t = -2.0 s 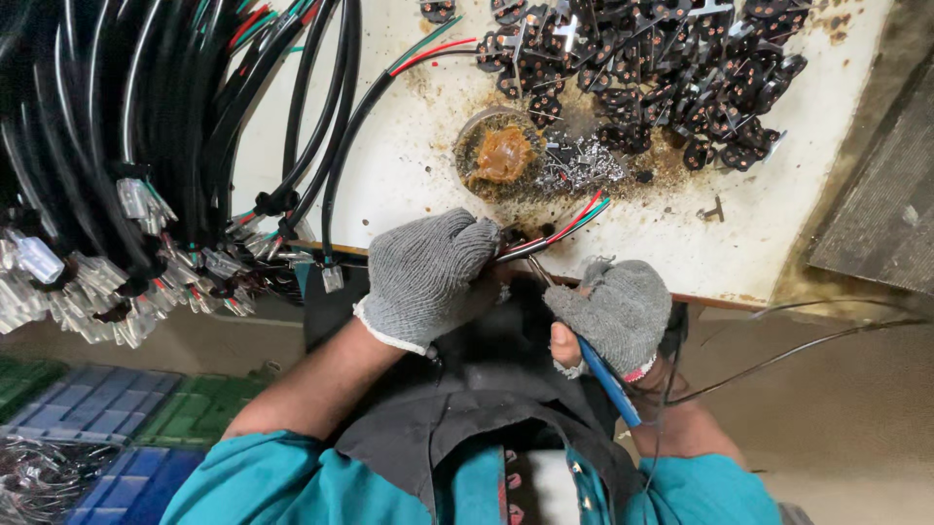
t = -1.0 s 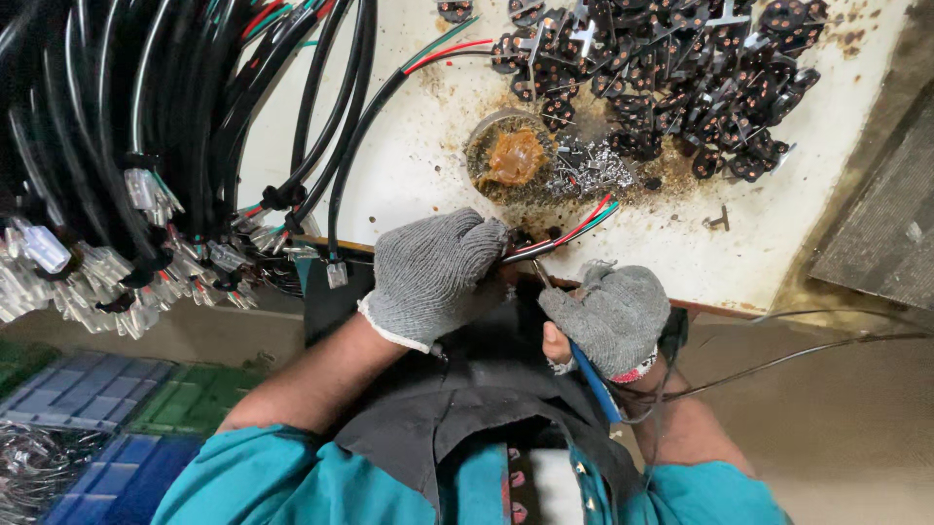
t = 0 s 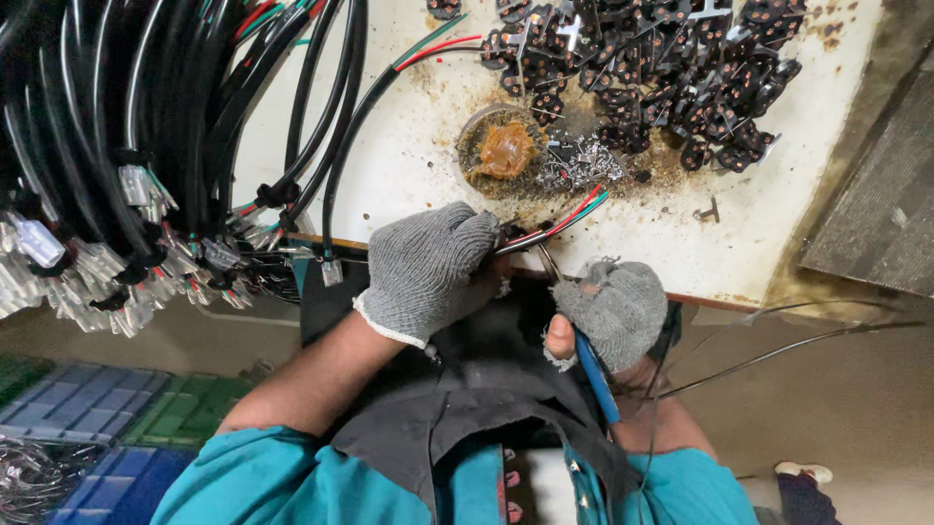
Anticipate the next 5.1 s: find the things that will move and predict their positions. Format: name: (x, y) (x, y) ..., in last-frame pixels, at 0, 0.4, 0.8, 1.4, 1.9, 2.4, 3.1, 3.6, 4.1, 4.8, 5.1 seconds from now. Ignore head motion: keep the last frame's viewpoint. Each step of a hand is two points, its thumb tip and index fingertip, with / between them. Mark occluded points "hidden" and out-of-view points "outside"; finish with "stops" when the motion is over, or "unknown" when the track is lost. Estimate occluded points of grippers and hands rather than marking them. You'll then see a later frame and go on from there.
blue-handled soldering iron: (582, 344) (635, 331) (586, 296) (621, 288) (615, 290) (614, 290) (616, 289) (616, 293) (621, 318) (604, 355) (643, 309)
black cable with red and green wires: (511, 245) (511, 249) (511, 253) (517, 273) (518, 285) (510, 268) (502, 268) (505, 272) (512, 281) (492, 296) (425, 180)
round black switch contact plate: (512, 233) (511, 237) (511, 241) hidden hidden hidden (519, 270) (530, 270) (521, 273) (507, 277) (446, 149)
left hand: (506, 268)/(484, 246) (507, 264)/(483, 250) (502, 273)/(484, 249) (513, 297)/(507, 275) (510, 308)/(510, 283) (511, 296)/(516, 275) (505, 292)/(496, 262) (499, 299)/(493, 268) (510, 313)/(520, 290) (504, 317)/(489, 311) (463, 199)/(444, 200)
right hand: (551, 317)/(558, 292) (599, 294)/(600, 291) (534, 270)/(568, 264) (533, 287)/(563, 260) (542, 291)/(563, 268) (548, 296)/(564, 274) (538, 299)/(551, 275) (541, 296)/(556, 283) (541, 313)/(555, 305) (532, 336)/(536, 303) (577, 282)/(589, 271)

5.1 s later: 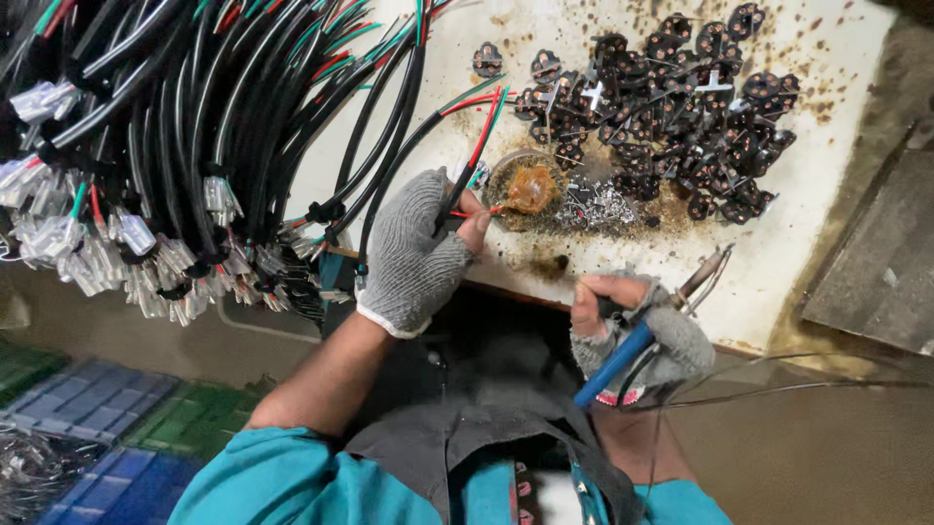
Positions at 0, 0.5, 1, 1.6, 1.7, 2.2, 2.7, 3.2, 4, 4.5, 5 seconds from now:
blue-handled soldering iron: (647, 332) (646, 329) (600, 341) (577, 325) (575, 321) (573, 324) (630, 374) (596, 389) (567, 381) (564, 373) (543, 362)
black cable with red and green wires: (452, 200) (462, 194) (487, 291) (509, 286) (507, 281) (508, 283) (515, 283) (516, 282) (519, 285) (518, 282) (494, 278)
round black switch contact plate: (474, 174) (472, 163) (525, 293) (526, 275) stops
left hand: (485, 219)/(468, 219) (492, 211)/(474, 213) (499, 332)/(487, 324) (503, 309)/(503, 287) (502, 306)/(502, 282) (502, 304)/(504, 282) (513, 292)/(507, 273) (512, 304)/(506, 268) (510, 302)/(511, 268) (513, 301)/(508, 269) (512, 281)/(492, 275)
right hand: (585, 303)/(597, 295) (578, 291)/(591, 282) (566, 319)/(558, 290) (534, 285)/(560, 288) (543, 294)/(558, 288) (539, 299)/(548, 292) (573, 385)/(587, 365) (562, 375)/(558, 357) (542, 352)/(538, 347) (541, 343)/(536, 326) (518, 359)/(515, 327)

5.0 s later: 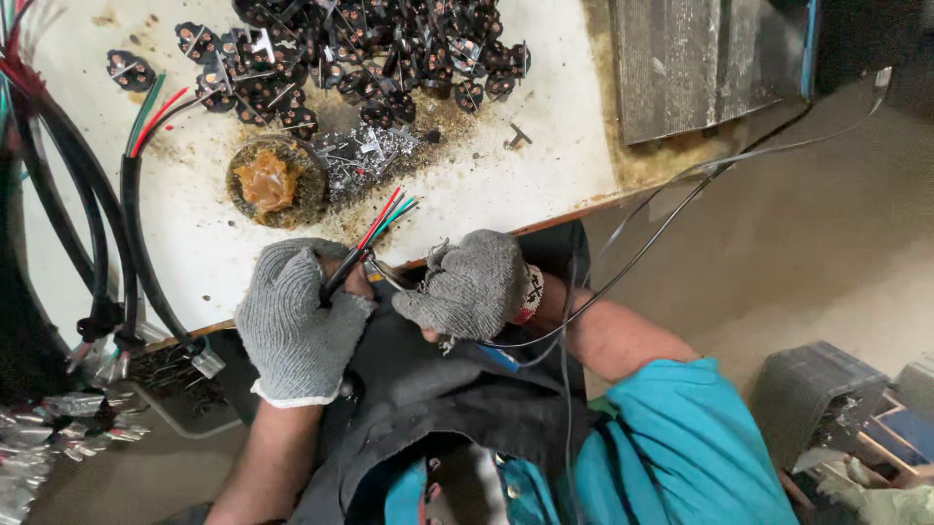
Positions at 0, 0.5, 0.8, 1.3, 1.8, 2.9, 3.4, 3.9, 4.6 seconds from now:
blue-handled soldering iron: (450, 318) (451, 321) (479, 316) stops
black cable with red and green wires: (340, 274) (344, 273) (354, 263) (361, 261) stops
left hand: (362, 266)/(335, 273) (363, 272)/(341, 269) (370, 272)/(338, 263) (372, 277)/(341, 265) (377, 283)/(342, 258) stops
right hand: (426, 330)/(403, 303) (427, 321)/(412, 301) (439, 307)/(427, 294) (448, 304)/(435, 289) stops

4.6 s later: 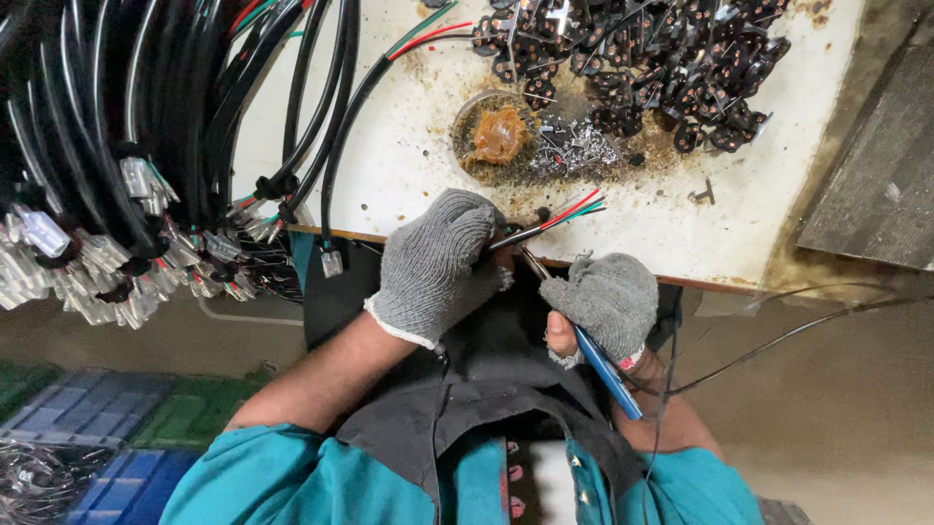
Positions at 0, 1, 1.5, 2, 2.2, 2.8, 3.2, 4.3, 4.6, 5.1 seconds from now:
blue-handled soldering iron: (578, 331) (581, 330) (635, 318) (761, 170) (718, 247) (602, 332) (580, 325) (577, 322) (575, 322) (585, 322)
round black switch contact plate: (687, 139) (687, 139) (687, 139) (694, 132) (648, 196) (631, 206) stops
right hand: (548, 312)/(546, 288) (551, 310)/(548, 287) (588, 306)/(612, 278) (694, 151)/(753, 147) (662, 198)/(690, 196) (564, 320)/(557, 298) (567, 306)/(531, 307) (558, 301)/(531, 307) (559, 297)/(526, 306) (564, 303)/(544, 313)

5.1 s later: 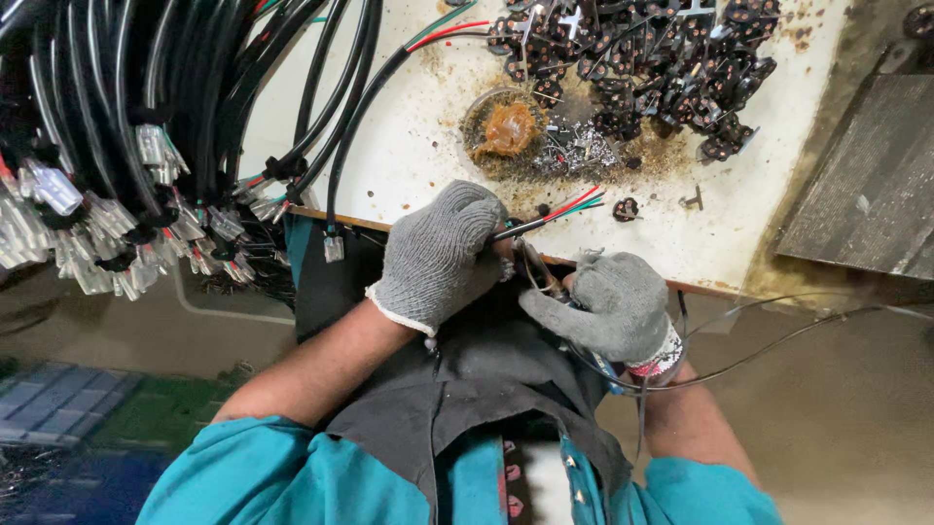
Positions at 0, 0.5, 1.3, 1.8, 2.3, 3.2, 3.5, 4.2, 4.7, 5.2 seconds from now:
blue-handled soldering iron: (575, 321) (688, 285) (671, 255) (624, 266) (612, 266) (557, 282) (559, 289) (600, 342) (607, 363) (608, 383)
black cable with red and green wires: (508, 233) (509, 231) (511, 232) (511, 233) (511, 233) (503, 232) (511, 242) (472, 320) (474, 335) (468, 329)
round black switch contact plate: (514, 226) (513, 225) hidden hidden hidden hidden hidden hidden (493, 286) (491, 280)
round black switch contact plate: (625, 210) (625, 210) (614, 221) (590, 221) (601, 212) stops
left hand: (502, 251)/(496, 225) (505, 243)/(495, 224) (503, 239)/(497, 226) (502, 240)/(497, 224) (504, 243)/(497, 225) (504, 247)/(504, 215) (500, 262)/(523, 247) (500, 331)/(488, 315) (492, 347)/(491, 332) (495, 337)/(490, 328)
right hand: (555, 302)/(536, 310) (658, 263)/(702, 253) (611, 228)/(668, 220) (592, 223)/(608, 213) (587, 252)/(577, 236) (544, 262)/(529, 243) (533, 262)/(524, 241) (513, 338)/(529, 331) (518, 344)/(533, 340) (537, 332)/(547, 336)

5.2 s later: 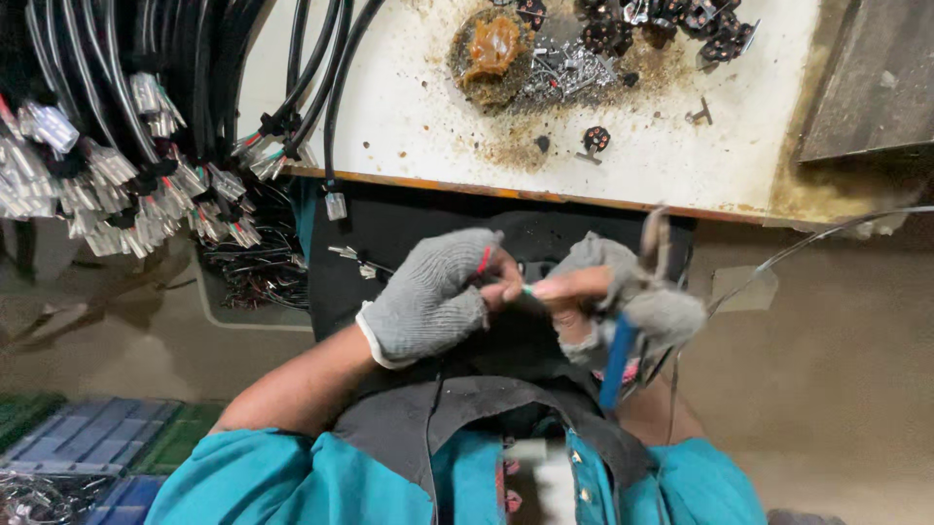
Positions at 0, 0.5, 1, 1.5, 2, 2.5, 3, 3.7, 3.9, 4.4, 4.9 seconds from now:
blue-handled soldering iron: (630, 318) (614, 264) (668, 193) (633, 198) (638, 202) (595, 198) (592, 207) (593, 254) (590, 255) (582, 261) (573, 274)
black cable with red and green wires: (479, 280) (474, 257) (387, 131) (415, 98) (421, 97) (449, 183) (466, 176) (474, 177) stops
round black switch contact plate: (496, 224) (494, 221) (402, 91) (417, 61) (421, 59) (458, 136) (465, 132) (468, 131) stops
round black switch contact plate: (595, 140) (595, 140) (595, 140) (582, 159) (574, 167) (517, 158) stops
left hand: (507, 286)/(501, 278) (506, 268)/(498, 256) (439, 135)/(420, 136) (458, 112)/(434, 103) (460, 107)/(439, 102) (486, 194)/(474, 182) (493, 188)/(487, 171) (495, 191)/(487, 167) stops
right hand: (550, 274)/(561, 277) (531, 271)/(542, 257) (616, 164)/(620, 139) (593, 170)/(589, 149) (570, 185)/(588, 150) (510, 186)/(541, 155) (526, 196)/(540, 156) (554, 242)/(562, 218) (550, 241)/(558, 220) (543, 242)/(551, 230) (542, 248)/(550, 241)

